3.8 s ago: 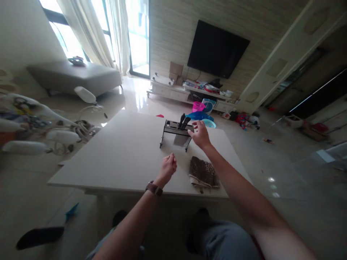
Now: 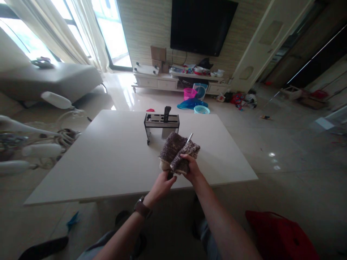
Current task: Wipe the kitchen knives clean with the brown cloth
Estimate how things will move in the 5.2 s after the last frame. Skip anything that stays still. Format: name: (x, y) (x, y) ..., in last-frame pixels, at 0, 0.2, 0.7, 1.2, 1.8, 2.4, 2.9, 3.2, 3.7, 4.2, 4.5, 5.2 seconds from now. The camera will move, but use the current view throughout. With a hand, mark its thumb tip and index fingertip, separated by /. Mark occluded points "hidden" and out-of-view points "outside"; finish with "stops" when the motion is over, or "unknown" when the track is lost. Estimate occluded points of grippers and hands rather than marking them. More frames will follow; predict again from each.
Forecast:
brown cloth: (179, 152) (181, 155) (183, 152) (181, 154) (177, 155) (186, 150) (188, 150) (186, 150) (181, 153) (191, 149) (183, 150) (197, 149)
left hand: (176, 176)/(177, 171) (175, 179)/(174, 180) (167, 170)/(165, 175) (169, 169)/(169, 170) (166, 170)/(166, 169) (172, 168)/(170, 166) (170, 168)/(168, 168) (171, 166)/(168, 168) (174, 167)/(170, 169) (172, 168)/(169, 169) (172, 169)/(170, 168) (169, 166)/(166, 172)
right hand: (179, 156)/(178, 155) (181, 156)/(182, 154) (181, 154)/(182, 152) (177, 157)/(180, 154) (173, 160)/(175, 157) (182, 153)/(185, 151) (185, 151)/(186, 150) (183, 153)/(184, 152) (178, 156)/(181, 154) (189, 150)/(190, 149) (183, 155)/(184, 154) (193, 149)/(195, 147)

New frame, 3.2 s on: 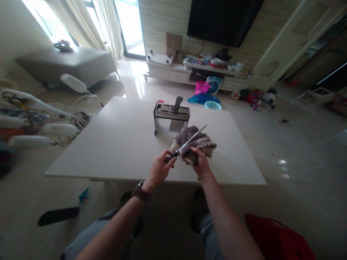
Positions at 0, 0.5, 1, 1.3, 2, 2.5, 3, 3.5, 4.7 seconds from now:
slim black-handled knife: (185, 144) (188, 146) (188, 147) (189, 147) (186, 152) (188, 147) stops
brown cloth: (194, 144) (189, 146) (199, 144) (191, 144) (206, 145) (194, 147) stops
right hand: (191, 147)/(192, 146) (186, 149)/(188, 147) (198, 145)/(198, 144) (190, 148)/(191, 148) (202, 144)/(204, 143) (190, 147)/(193, 146) stops

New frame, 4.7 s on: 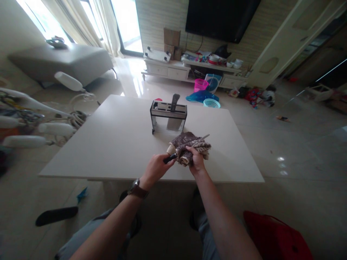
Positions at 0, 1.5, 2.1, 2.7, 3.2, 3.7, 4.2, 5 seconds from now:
brown cloth: (189, 147) (206, 142) (189, 143) (206, 141) (200, 141) (189, 144) (193, 143) (210, 145)
left hand: (175, 159)/(170, 164) (173, 159)/(169, 161) (174, 159)/(174, 159) (172, 159)/(171, 160) (173, 158)/(170, 159) (173, 157)/(173, 157) (175, 158)/(174, 159) (172, 159)/(170, 160)
right hand: (187, 146)/(189, 144) (203, 141)/(203, 141) (185, 145)/(189, 142) (203, 140)/(203, 141) (197, 142)/(199, 140) (185, 147)/(188, 144) (190, 145)/(193, 144) (207, 143)/(209, 144)

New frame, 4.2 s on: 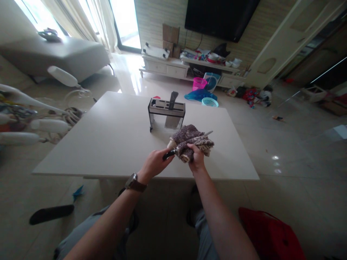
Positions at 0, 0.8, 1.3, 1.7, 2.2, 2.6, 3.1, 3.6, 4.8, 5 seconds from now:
slim black-handled knife: (186, 144) (181, 151) (181, 151) (181, 150) (183, 143) (183, 143) (184, 142) stops
brown cloth: (191, 142) (208, 144) (206, 142) (197, 143) (183, 145) (182, 146) (184, 142) stops
left hand: (174, 156)/(172, 157) (170, 157)/(168, 158) (170, 158)/(168, 159) (171, 158)/(169, 159) (168, 156)/(169, 152) (168, 157)/(169, 155) (168, 156)/(169, 154) (170, 154)/(171, 151) stops
right hand: (188, 144)/(191, 142) (205, 142)/(207, 142) (203, 142)/(204, 142) (194, 143)/(195, 142) (178, 148)/(180, 145) (177, 149)/(180, 146) (178, 149)/(181, 145) stops

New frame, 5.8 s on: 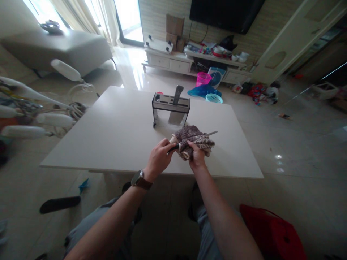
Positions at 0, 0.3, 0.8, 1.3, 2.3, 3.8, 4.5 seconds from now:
brown cloth: (192, 142) (204, 140) (203, 139) (192, 139) (189, 142) (190, 141) (196, 140)
left hand: (175, 149)/(177, 145) (171, 147)/(172, 145) (170, 150)/(170, 150) (173, 148)/(174, 147) (173, 149)/(175, 146) (173, 152)/(174, 150) (177, 151)/(174, 150)
right hand: (188, 140)/(190, 140) (200, 137)/(204, 136) (199, 138)/(202, 136) (187, 140)/(192, 138) (184, 142)/(188, 140) (186, 141)/(189, 140) (192, 139)/(196, 138)

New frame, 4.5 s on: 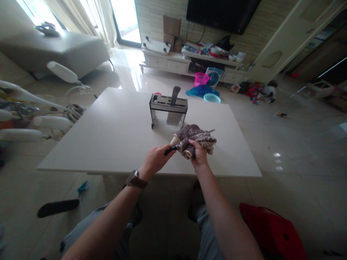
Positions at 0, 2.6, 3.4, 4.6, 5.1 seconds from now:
slim black-handled knife: (188, 142) (181, 145) (186, 141) (183, 145) (187, 141)
brown cloth: (194, 140) (213, 139) (186, 143) (200, 140) (187, 144)
right hand: (190, 139)/(194, 138) (208, 136)/(210, 137) (180, 144)/(184, 142) (196, 138)/(199, 137) (181, 144)/(186, 142)

